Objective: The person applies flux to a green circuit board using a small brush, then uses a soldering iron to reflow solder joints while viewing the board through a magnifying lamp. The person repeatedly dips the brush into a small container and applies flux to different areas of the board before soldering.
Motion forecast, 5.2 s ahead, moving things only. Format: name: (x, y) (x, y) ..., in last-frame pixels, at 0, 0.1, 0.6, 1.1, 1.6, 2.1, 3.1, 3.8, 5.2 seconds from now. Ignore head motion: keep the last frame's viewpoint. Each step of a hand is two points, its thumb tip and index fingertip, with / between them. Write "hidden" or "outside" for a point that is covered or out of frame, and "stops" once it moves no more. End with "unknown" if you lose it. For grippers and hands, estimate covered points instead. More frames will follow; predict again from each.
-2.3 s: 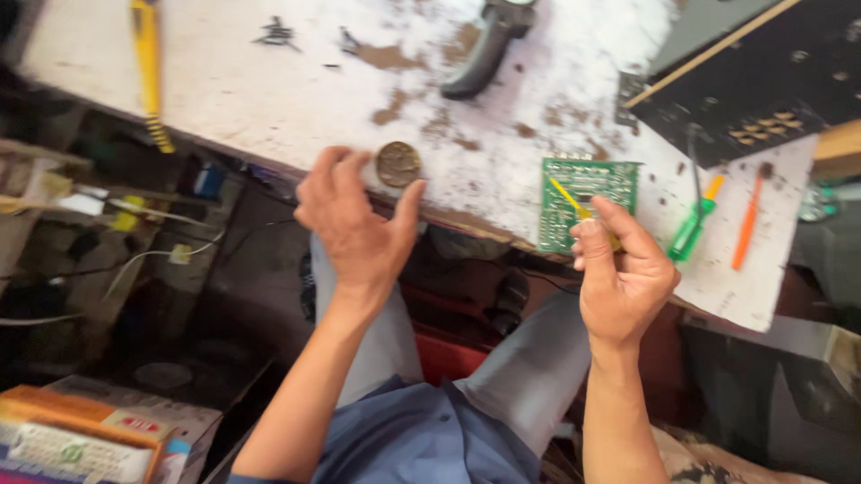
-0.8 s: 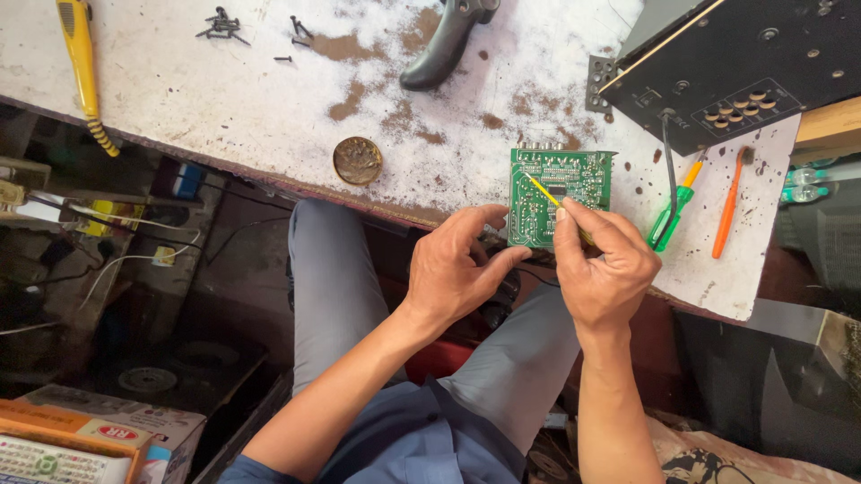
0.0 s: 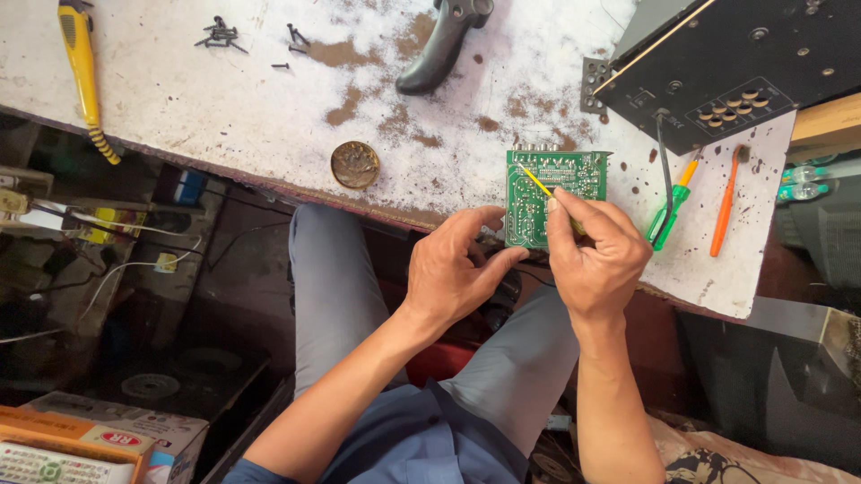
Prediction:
small yellow screwdriver: (554, 200) (553, 200) (584, 203) (568, 262) (560, 261) (556, 265) (570, 255) (390, 207) (552, 256)
left hand: (524, 256)/(501, 213) (524, 256)/(501, 213) (522, 254)/(500, 212) (522, 252)/(488, 193) (522, 251)/(493, 199) (522, 256)/(490, 185) (416, 215)/(367, 187) (364, 195)/(322, 170) (364, 186)/(320, 173)
right hand: (558, 201)/(563, 188) (557, 202)/(562, 189) (587, 209)/(598, 193) (569, 265)/(579, 253) (558, 262)/(568, 252) (557, 267)/(565, 257) (567, 256)/(575, 248) (388, 212)/(394, 196) (556, 260)/(560, 250)

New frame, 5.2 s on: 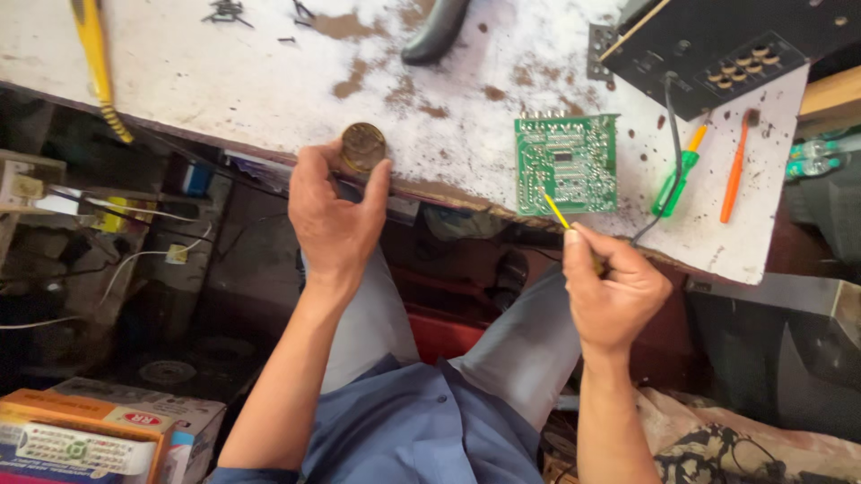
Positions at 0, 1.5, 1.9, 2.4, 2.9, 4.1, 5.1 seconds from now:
small yellow screwdriver: (570, 231) (550, 234) (562, 247) (556, 236) (549, 240) (547, 229) (549, 246)
left hand: (387, 164)/(345, 151) (521, 227)/(519, 211) stops
right hand: (574, 234)/(578, 225) (547, 236)/(557, 224) (567, 245)/(573, 235) (566, 232)/(557, 238) (551, 241)/(558, 233) (547, 231)/(556, 224) (551, 245)/(557, 241)

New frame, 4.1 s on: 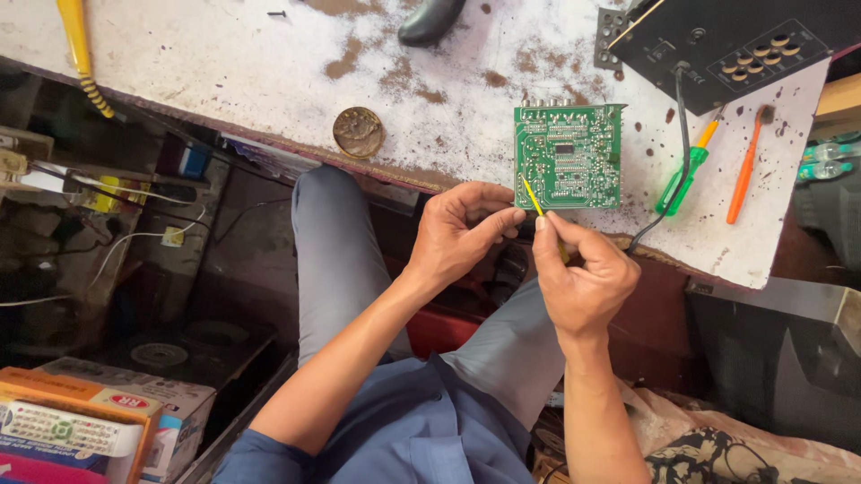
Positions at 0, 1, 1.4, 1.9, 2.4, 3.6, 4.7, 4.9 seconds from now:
small yellow screwdriver: (545, 219) (546, 236) (550, 243) (567, 246) (558, 249) (562, 243) (573, 247) (567, 235)
right hand: (545, 221)/(554, 213) (548, 235)/(554, 231) (550, 240)/(557, 234) (569, 245)/(577, 237) (563, 245)/(567, 241) (569, 237)/(567, 245) (580, 241)/(580, 242) (571, 234)/(578, 231)

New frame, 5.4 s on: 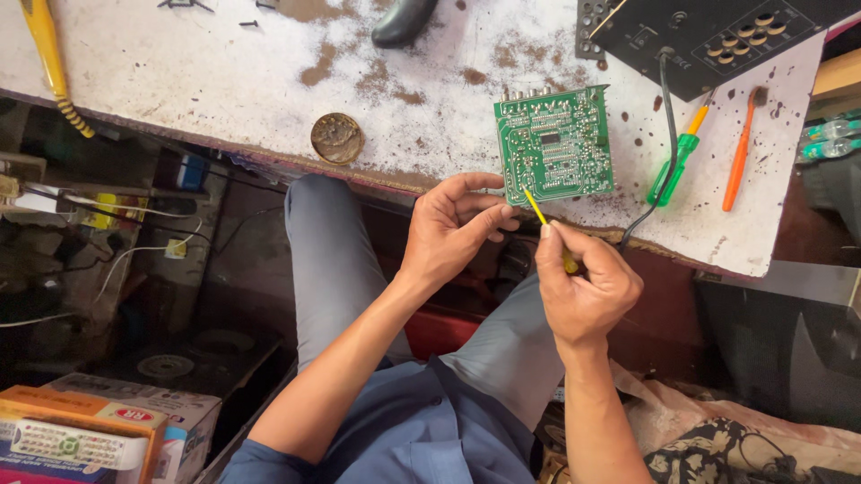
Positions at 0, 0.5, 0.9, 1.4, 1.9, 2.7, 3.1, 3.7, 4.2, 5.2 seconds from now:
small yellow screwdriver: (549, 229) (548, 221) (550, 219) (539, 210) (553, 206) (551, 219) (551, 203) (555, 207) (550, 199) (567, 207)
right hand: (550, 228)/(558, 222) (548, 221)/(558, 213) (547, 221)/(558, 213) (540, 211)/(551, 203) (554, 205)/(560, 198) (553, 217)/(562, 210) (552, 203)/(562, 197) (554, 207)/(565, 202) (545, 204)/(556, 192) (564, 216)/(574, 204)

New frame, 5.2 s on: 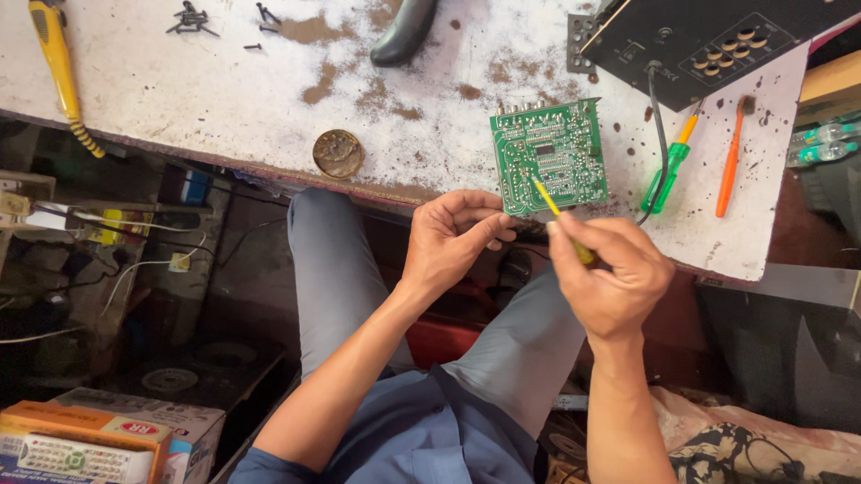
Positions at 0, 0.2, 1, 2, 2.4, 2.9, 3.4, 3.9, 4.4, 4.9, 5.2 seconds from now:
small yellow screwdriver: (561, 218) (560, 231) (549, 231) (545, 234) (552, 228) (551, 225) (573, 230) (416, 194) (392, 186) (531, 207) (591, 237)
small round flux tin: (338, 153) (338, 153) (338, 153) (338, 153) (338, 153) (338, 153) (338, 153) (355, 164) (351, 166) (356, 163) (349, 158)
left hand: (501, 216)/(504, 204) (502, 216)/(503, 205) (501, 217)/(503, 204) (503, 217)/(504, 204) (503, 218)/(503, 205) (504, 217)/(505, 206) (499, 224)/(496, 210) (381, 181)/(325, 145) (374, 179)/(324, 144) stops
right hand: (558, 226)/(568, 215) (560, 233)/(574, 223) (551, 231)/(561, 222) (539, 233)/(549, 230) (551, 230)/(561, 223) (554, 227)/(563, 221) (571, 233)/(581, 228) (415, 200)/(414, 180) (393, 193)/(388, 174) (551, 214)/(543, 202) (597, 244)/(604, 230)

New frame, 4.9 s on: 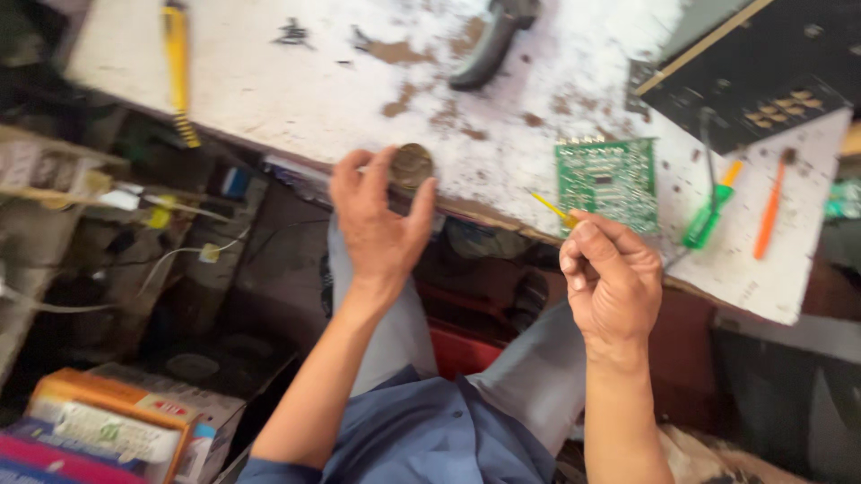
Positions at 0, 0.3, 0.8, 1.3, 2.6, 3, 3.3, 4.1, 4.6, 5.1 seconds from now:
small yellow screwdriver: (569, 221) (623, 255) (600, 251) (592, 258) (600, 258) (599, 264) (601, 267) (597, 266) (589, 264) (586, 264)
left hand: (429, 183)/(391, 147) (424, 182)/(385, 148) (527, 236)/(517, 200) (548, 238)/(544, 217) stops
right hand: (588, 229)/(581, 217) (629, 262)/(636, 249) (600, 258)/(613, 247) (593, 264)/(604, 255) (605, 255)/(611, 249) (599, 262)/(610, 253) (602, 268)/(614, 262) (598, 265)/(607, 260) (591, 268)/(600, 262) (584, 265)/(596, 260)

